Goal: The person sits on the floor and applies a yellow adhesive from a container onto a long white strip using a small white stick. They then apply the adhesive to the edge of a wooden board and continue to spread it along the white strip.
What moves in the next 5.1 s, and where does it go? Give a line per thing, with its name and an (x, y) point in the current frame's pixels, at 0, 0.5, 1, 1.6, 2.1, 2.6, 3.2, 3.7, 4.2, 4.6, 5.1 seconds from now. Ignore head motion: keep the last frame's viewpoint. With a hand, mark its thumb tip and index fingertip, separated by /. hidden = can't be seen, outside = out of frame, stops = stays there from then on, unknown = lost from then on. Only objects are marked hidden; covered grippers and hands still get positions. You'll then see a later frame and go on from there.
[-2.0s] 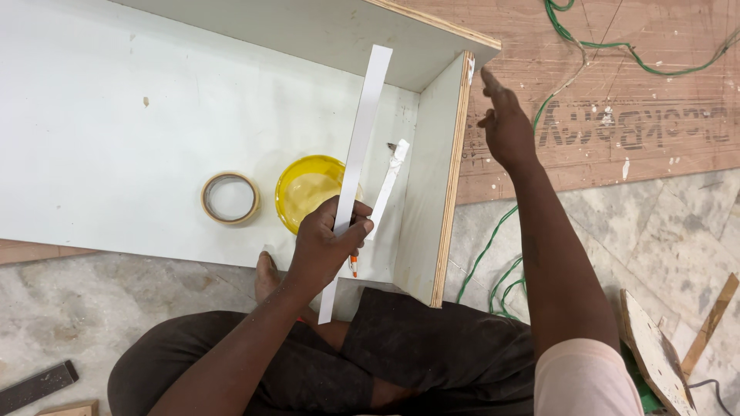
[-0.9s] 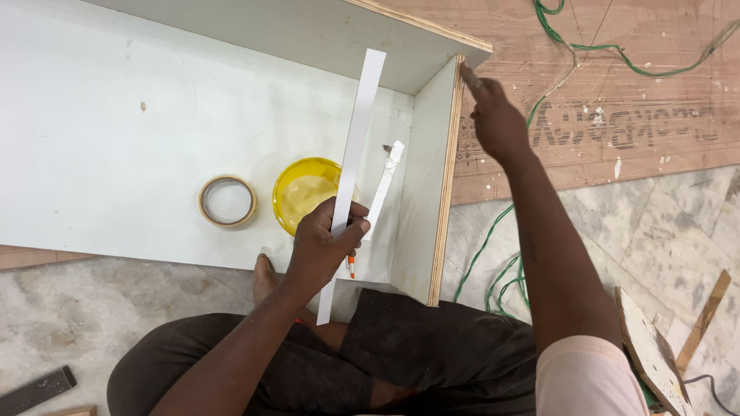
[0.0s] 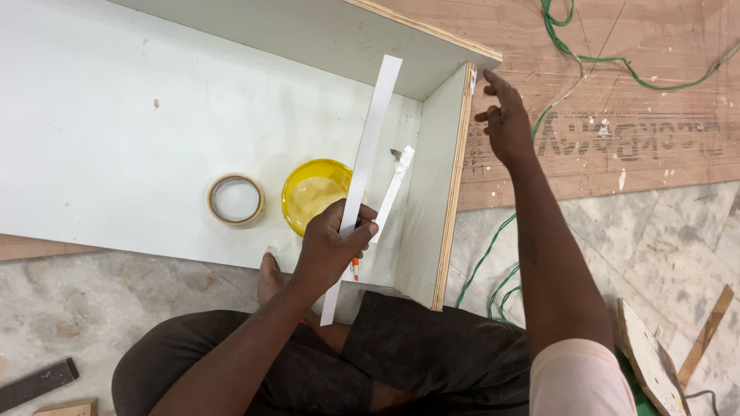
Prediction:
long white edge-banding strip: (357, 188) (357, 190) (353, 187) (363, 208) (246, 212) (244, 200) (329, 228) (393, 261) (388, 260) (382, 256) (387, 262)
small white glue applicator stick: (393, 192) (392, 193) (394, 192) (476, 214) (331, 210) (385, 211) (450, 212) (494, 189) (469, 182) (487, 197) (498, 172)
left hand: (374, 226)/(372, 218) (375, 228)/(373, 219) (377, 227)/(375, 219) (370, 227)/(380, 217) (250, 189)/(265, 161) (243, 190)/(263, 165) (335, 214)/(348, 192) (401, 249)/(415, 234) (397, 249)/(412, 229) (392, 245)/(405, 223) (395, 250)/(411, 230)
right hand: (494, 108)/(486, 69) (501, 122)/(470, 96) (495, 155)/(479, 121) (467, 232)/(466, 214) (358, 209)/(357, 208) (318, 199)/(323, 195) (461, 222)/(458, 216) (498, 213)/(499, 201) (471, 209)/(475, 198) (498, 223)/(503, 218) (504, 193)/(507, 185)

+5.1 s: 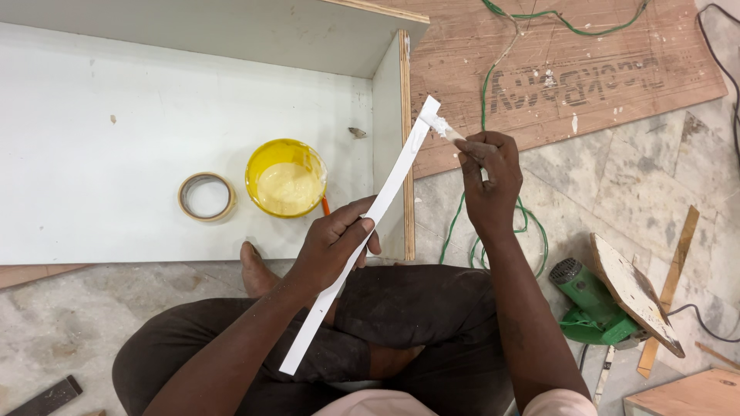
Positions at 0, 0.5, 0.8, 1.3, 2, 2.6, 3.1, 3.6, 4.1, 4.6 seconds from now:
long white edge-banding strip: (364, 235) (356, 234) (357, 233) (355, 230) (361, 232) (351, 232) (353, 231) (351, 230) (354, 225) (347, 233)
small white glue applicator stick: (451, 135) (474, 103) (470, 126) (483, 116) (456, 121) (480, 92) (460, 119) (480, 115) (437, 144) (476, 138)
left hand: (369, 221)/(383, 202) (365, 220)/(379, 201) (365, 220)/(378, 199) (362, 218)/(376, 199) (366, 221)/(380, 200) (360, 217)/(374, 196) (361, 218)/(374, 196) (359, 216)/(371, 194) (360, 216)/(373, 193) (342, 218)/(352, 235)
right hand: (461, 154)/(460, 145) (485, 131)/(487, 120) (479, 151)/(482, 141) (497, 148)/(501, 139) (467, 138)/(464, 129) (497, 123)/(497, 110) (473, 141)/(472, 130) (497, 144)/(499, 132) (453, 163)/(449, 149) (471, 152)/(475, 142)

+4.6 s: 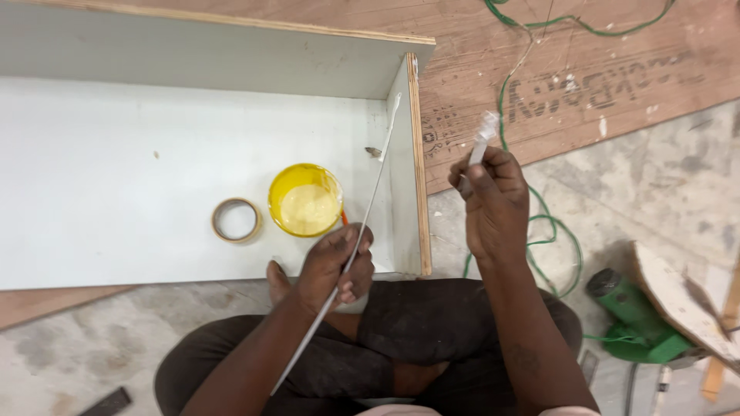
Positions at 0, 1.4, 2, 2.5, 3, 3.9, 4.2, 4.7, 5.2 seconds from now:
long white edge-banding strip: (356, 247) (385, 263) (383, 258) (342, 237) (342, 242) (358, 249) (354, 248) stops
small white glue applicator stick: (479, 150) (430, 146) (461, 135) (444, 147) (424, 171) (409, 151) (406, 168) (393, 192) (398, 167)
left hand: (350, 233)/(361, 250) (380, 253)/(380, 277) (378, 246)/(378, 270) (334, 218)/(344, 240) (339, 219)/(347, 238) (359, 234)/(371, 210) (356, 230)/(369, 208) (345, 223)/(363, 201) (349, 226)/(368, 204)
right hand: (474, 165)/(479, 154) (425, 158)/(425, 151) (455, 142)/(451, 130) (448, 150)/(450, 149) (436, 175)/(440, 173) (427, 173)/(419, 159) (421, 191)/(417, 172) (405, 217)/(401, 199) (407, 188)/(403, 170)

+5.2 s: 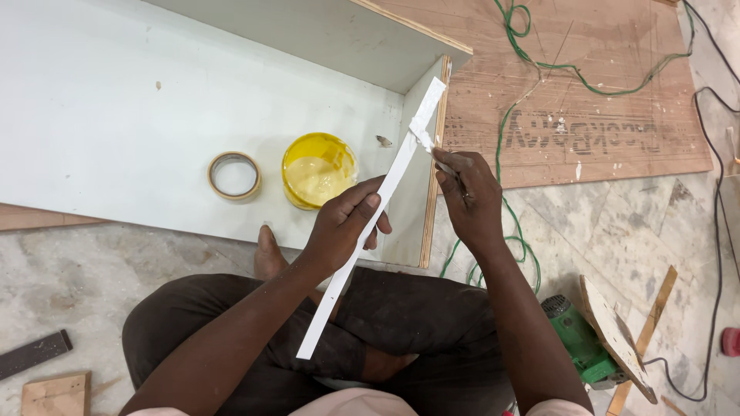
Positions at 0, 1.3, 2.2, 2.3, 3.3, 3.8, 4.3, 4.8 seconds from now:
long white edge-banding strip: (375, 216) (372, 214) (369, 209) (370, 209) (369, 202) (370, 200) (363, 195) (365, 158)
small white glue applicator stick: (432, 150) (433, 129) (424, 162) (435, 146) (426, 170) (401, 163) (443, 169) (398, 246)
left hand: (376, 196)/(391, 181) (370, 193)/(387, 176) (366, 188)/(385, 174) (367, 189)/(387, 175) (362, 185)/(382, 170) (361, 183)/(383, 174) (354, 175)/(365, 186) (349, 171)/(364, 179)
right hand: (436, 171)/(437, 154) (442, 153)/(442, 134) (436, 188)/(437, 171) (446, 172)/(446, 155) (434, 189)/(437, 174) (413, 185)/(414, 169) (441, 194)/(452, 179) (361, 256)/(384, 249)

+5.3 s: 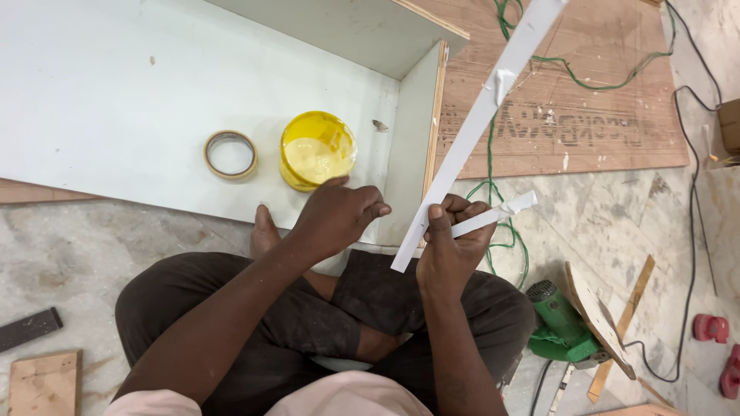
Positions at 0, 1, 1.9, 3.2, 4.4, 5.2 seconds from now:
long white edge-banding strip: (482, 113) (415, 120) (401, 121) (403, 124) (216, 77) (217, 56)
small white glue applicator stick: (491, 216) (451, 115) (420, 153) (425, 129) (323, 151) (328, 139)
left hand: (384, 218)/(378, 214) (381, 188)/(390, 145) (376, 185)/(388, 143) (373, 185)/(390, 157) (221, 121)/(232, 91) (212, 126)/(227, 77)
right hand: (434, 209)/(465, 210) (466, 143)/(467, 132) (428, 173)/(437, 163) (430, 158)/(438, 142) (344, 149)/(338, 146) (349, 138)/(346, 132)

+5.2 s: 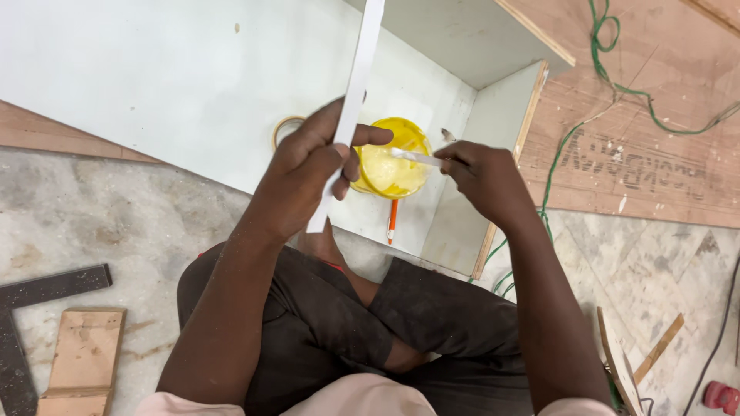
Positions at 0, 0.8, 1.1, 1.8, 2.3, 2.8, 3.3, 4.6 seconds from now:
long white edge-banding strip: (361, 69) (479, 56) (498, 63) (531, 57) (521, 57) (505, 61) (548, 95) (555, 154)
small white glue applicator stick: (419, 158) (499, 149) (501, 114) (518, 108) (495, 109) (471, 161) (524, 190) (527, 234)
left hand: (340, 142)/(358, 90) (396, 150)/(416, 126) (401, 158)/(426, 135) (427, 161)/(424, 169) (421, 168)/(433, 167) (414, 167)/(429, 162) (430, 192)/(456, 171) (450, 287)/(458, 251)
right hand: (443, 163)/(439, 154) (507, 182)/(507, 169) (502, 147)/(503, 133) (514, 143)/(517, 130) (483, 151)/(493, 137) (481, 194)/(486, 182) (475, 192)/(466, 188) (515, 259)/(508, 237)

